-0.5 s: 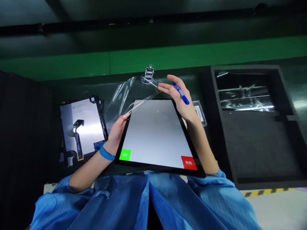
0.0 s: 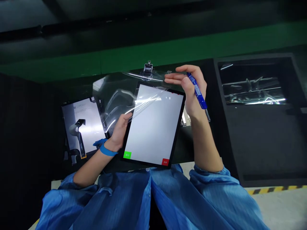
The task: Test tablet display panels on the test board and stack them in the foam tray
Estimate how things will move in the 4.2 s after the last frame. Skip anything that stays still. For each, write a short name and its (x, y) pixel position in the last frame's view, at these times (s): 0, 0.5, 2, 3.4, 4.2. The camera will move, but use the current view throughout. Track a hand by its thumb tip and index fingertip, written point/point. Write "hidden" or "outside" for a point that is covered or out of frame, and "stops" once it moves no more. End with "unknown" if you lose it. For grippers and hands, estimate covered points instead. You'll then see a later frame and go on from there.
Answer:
tablet display panel: (154, 125) (154, 124) (148, 123) (141, 135) (141, 135)
blue marker pen: (198, 95) (222, 84) (200, 110) (188, 128) (179, 133)
clear protective film: (127, 99) (143, 112) (149, 122) hidden hidden
left hand: (130, 114)/(138, 113) (129, 113)/(136, 113) (126, 114)/(135, 117) (141, 127)/(149, 116) (160, 132)/(159, 137)
right hand: (184, 76)/(177, 72) (208, 64)/(197, 71) (195, 101)/(190, 99) (169, 124)/(174, 115) (162, 128)/(169, 129)

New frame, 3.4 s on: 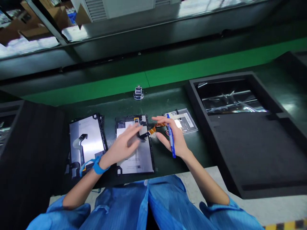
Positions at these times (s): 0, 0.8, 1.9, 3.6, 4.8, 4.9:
tablet display panel: (134, 146) (134, 146) (134, 146) (209, 56) (228, 99) (228, 99)
blue marker pen: (171, 135) (166, 141) (165, 141) (176, 137) (178, 137) (181, 137)
orange flex cable: (157, 128) (160, 129) (159, 128) (165, 127) stops
left hand: (134, 138)/(142, 128) (150, 142)/(151, 146) (151, 142)/(148, 145) (194, 92)/(197, 79) (184, 93)/(211, 75) (118, 121)/(121, 102)
right hand: (156, 133)/(158, 126) (151, 137)/(157, 138) (149, 137)/(158, 138) (168, 127)/(168, 127) stops

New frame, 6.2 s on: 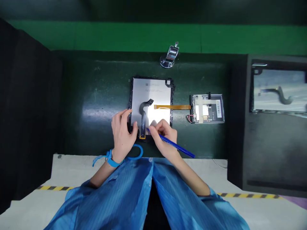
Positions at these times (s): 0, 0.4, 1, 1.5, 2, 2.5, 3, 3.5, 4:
blue marker pen: (174, 145) (169, 145) (190, 113) (195, 109) (196, 109) (199, 107) (201, 107) (199, 109) (196, 109)
left hand: (134, 122)/(132, 111) (134, 122)/(132, 111) (144, 106)/(147, 98) (159, 104)/(162, 104) (156, 93)/(155, 106) (174, 100)/(161, 108) (175, 102)/(162, 110) (168, 106)/(161, 111) (167, 108)/(163, 111)
right hand: (150, 127)/(158, 137) (150, 130)/(156, 140) (171, 112)/(180, 109) (173, 104)/(183, 105) (174, 103)/(184, 106) (176, 101)/(186, 105) (176, 102)/(185, 105) (174, 103)/(182, 106) (172, 106)/(180, 107)

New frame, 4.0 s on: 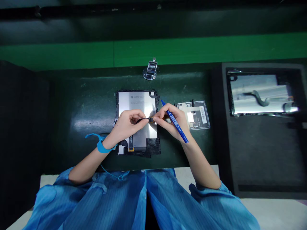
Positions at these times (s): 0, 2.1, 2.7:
tablet display panel: (138, 121) (121, 116) (134, 113)
blue marker pen: (175, 121) (219, 133) (203, 114)
clear protective film: hidden (121, 117) (134, 113)
orange flex cable: (154, 119) (168, 117) (168, 117)
left hand: (149, 121)/(146, 124) (96, 103)/(91, 97) (109, 109)/(119, 103)
right hand: (152, 119)/(161, 119) (204, 118)/(199, 118) (197, 104)/(193, 103)

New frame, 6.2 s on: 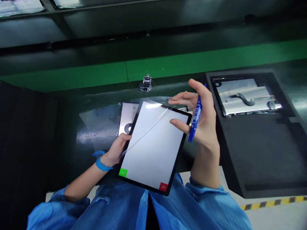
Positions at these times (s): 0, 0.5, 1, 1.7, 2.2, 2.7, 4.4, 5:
tablet display panel: hidden (153, 152) (155, 148) (154, 150) (155, 149) (152, 134) (144, 135) (132, 142)
blue marker pen: (197, 116) (188, 107) (184, 107) (186, 109) (187, 108) (211, 107) (202, 129) (207, 155)
clear protective film: (130, 125) (118, 111) (118, 115) (120, 122) (114, 117) (152, 123) (144, 135) hidden
right hand: (166, 124)/(189, 82) (176, 98)/(177, 87) (172, 95)/(170, 93) (171, 95)/(167, 97) (174, 96)/(171, 95) (209, 95)/(199, 92) (192, 115)/(187, 113) (184, 140)/(181, 146)

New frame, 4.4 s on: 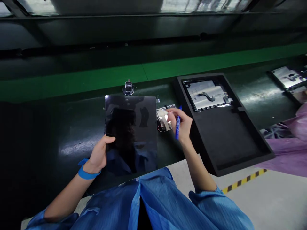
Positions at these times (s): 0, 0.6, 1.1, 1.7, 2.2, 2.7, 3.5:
tablet display panel: (130, 135) (120, 143) (118, 140) stops
blue marker pen: (178, 123) (182, 143) (157, 126) (155, 129) (156, 129) (156, 131) (157, 123)
orange flex cable: hidden (146, 124) (142, 128) (140, 130) (140, 131) (140, 131) (144, 120)
left hand: (114, 135)/(116, 135) (101, 141)/(116, 132) (99, 135)/(110, 121) (137, 132)/(136, 135) (137, 133)/(136, 133) (137, 133)/(134, 135) (131, 146)/(135, 139)
right hand: (169, 112)/(166, 111) (164, 134)/(162, 139) (141, 129)/(146, 124) (140, 130)/(146, 127) (139, 129)/(147, 127) (138, 131)/(148, 129) (144, 121)/(147, 119)

